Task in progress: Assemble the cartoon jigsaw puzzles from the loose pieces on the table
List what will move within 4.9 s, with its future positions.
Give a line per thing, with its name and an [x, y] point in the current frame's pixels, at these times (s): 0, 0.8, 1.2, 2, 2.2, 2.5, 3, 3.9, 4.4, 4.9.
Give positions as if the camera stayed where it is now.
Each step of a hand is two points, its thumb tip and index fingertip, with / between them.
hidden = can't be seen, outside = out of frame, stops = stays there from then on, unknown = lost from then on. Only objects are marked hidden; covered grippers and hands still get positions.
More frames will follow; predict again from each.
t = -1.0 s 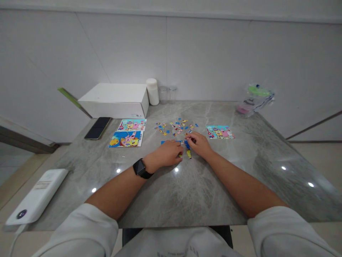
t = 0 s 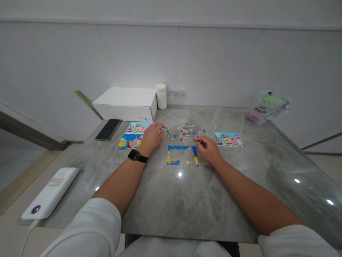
left hand: [163, 131]/[165, 129] [165, 135]/[168, 133] [167, 136]/[166, 131] [168, 135]/[164, 133] [169, 135]/[166, 131] [171, 137]/[169, 134] [167, 133]/[168, 130] stops
right hand: [198, 143]/[195, 143] [197, 143]/[194, 141] [198, 144]/[195, 141] [197, 143]/[194, 141] [197, 143]/[194, 142] [197, 143]/[194, 141] [197, 143]/[194, 141] [199, 123]/[196, 123] [198, 126]/[191, 124] [193, 127]/[193, 126]

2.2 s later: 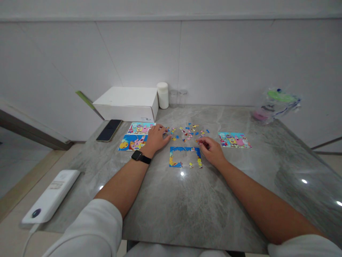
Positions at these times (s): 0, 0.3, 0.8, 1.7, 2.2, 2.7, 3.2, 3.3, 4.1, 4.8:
yellow puzzle piece: hidden hidden hidden hidden [197, 126] [195, 128] [192, 130] [194, 137] [189, 156] [190, 162]
left hand: [171, 136]/[168, 132] [173, 137]/[171, 134] [169, 133]/[169, 130] [169, 134]/[171, 132] [168, 133]/[170, 131] [168, 133]/[170, 131] [176, 134]/[177, 132] [181, 139]/[183, 138] [186, 160]/[186, 160] [187, 159]/[187, 160]
right hand: [201, 144]/[197, 143] [200, 144]/[197, 142] [201, 144]/[198, 142] [203, 123]/[199, 123] [201, 125]/[194, 124] [196, 127]/[196, 126] [193, 132]/[191, 130] [195, 139]/[192, 137] [191, 160]/[189, 155] [193, 165]/[189, 165]

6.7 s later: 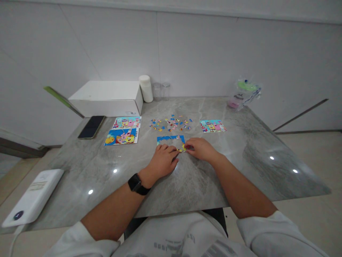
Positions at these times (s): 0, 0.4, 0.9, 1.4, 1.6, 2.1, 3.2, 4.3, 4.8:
left hand: [178, 160]/[180, 153] [180, 161]/[182, 153] [182, 161]/[184, 153] [184, 163]/[184, 154] [184, 163]/[184, 154] [185, 164]/[184, 155] [162, 139]/[166, 138] [153, 131]/[156, 130] [154, 131]/[154, 129]
right hand: [187, 151]/[185, 149] [187, 151]/[185, 150] [187, 151]/[185, 150] [187, 151]/[184, 150] [187, 151]/[184, 150] [187, 151]/[185, 150] [190, 139]/[186, 136] [196, 118]/[193, 115] [196, 123]/[193, 122]

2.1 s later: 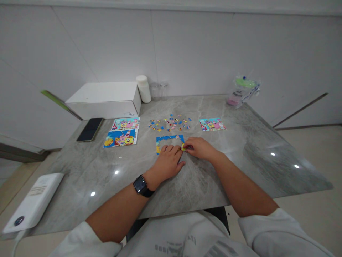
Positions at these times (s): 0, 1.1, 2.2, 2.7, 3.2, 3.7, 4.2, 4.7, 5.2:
left hand: [185, 163]/[184, 154] [161, 139]/[165, 138] [151, 131]/[154, 131] [152, 132]/[153, 129] [153, 132]/[154, 130] stops
right hand: [187, 150]/[184, 150] [189, 138]/[185, 136] [195, 117]/[192, 114] [195, 122]/[192, 121] [195, 122]/[190, 121] [193, 123]/[187, 121] [193, 123]/[187, 121] [192, 123]/[186, 121] [191, 124]/[187, 125]

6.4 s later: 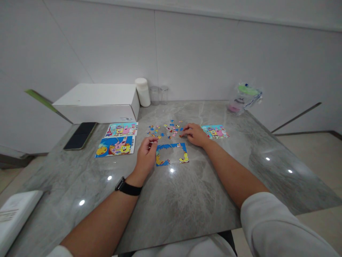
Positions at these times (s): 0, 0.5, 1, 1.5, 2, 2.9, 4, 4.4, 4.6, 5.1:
blue and pink puzzle piece: [187, 133] [187, 133] [186, 133] [182, 134] [178, 151] [175, 159] [177, 160] stops
left hand: [156, 142]/[157, 140] [156, 142]/[158, 140] [156, 142]/[158, 140] [160, 145]/[162, 142] [176, 161]/[179, 155] [174, 162]/[175, 157] [176, 164]/[176, 159] [176, 164]/[177, 159] [175, 166]/[177, 162] [176, 166]/[178, 163]
right hand: [188, 135]/[181, 136] [187, 134]/[183, 132] [187, 136]/[185, 134] [182, 135]/[181, 135] [178, 156]/[178, 151] [185, 149]/[181, 148] [183, 151]/[179, 150] [184, 151]/[179, 150] [184, 152]/[180, 152] [183, 162]/[181, 160]

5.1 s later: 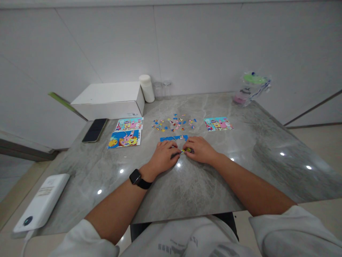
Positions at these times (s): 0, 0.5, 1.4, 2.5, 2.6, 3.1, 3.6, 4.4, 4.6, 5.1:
left hand: [179, 156]/[181, 154] [178, 155]/[182, 153] [178, 154]/[180, 154] [178, 154]/[181, 155] [178, 154]/[181, 155] [177, 149]/[180, 147] [157, 133]/[159, 130] [144, 126]/[147, 127] [148, 127]/[150, 128] [147, 127]/[151, 127]
right hand: [186, 152]/[184, 151] [187, 149]/[184, 150] [193, 149]/[188, 146] [193, 149]/[188, 145] [193, 148]/[188, 145] [193, 141]/[188, 137] [195, 137]/[191, 133] [182, 126]/[178, 124] [179, 126]/[176, 124] [176, 125]/[175, 123]

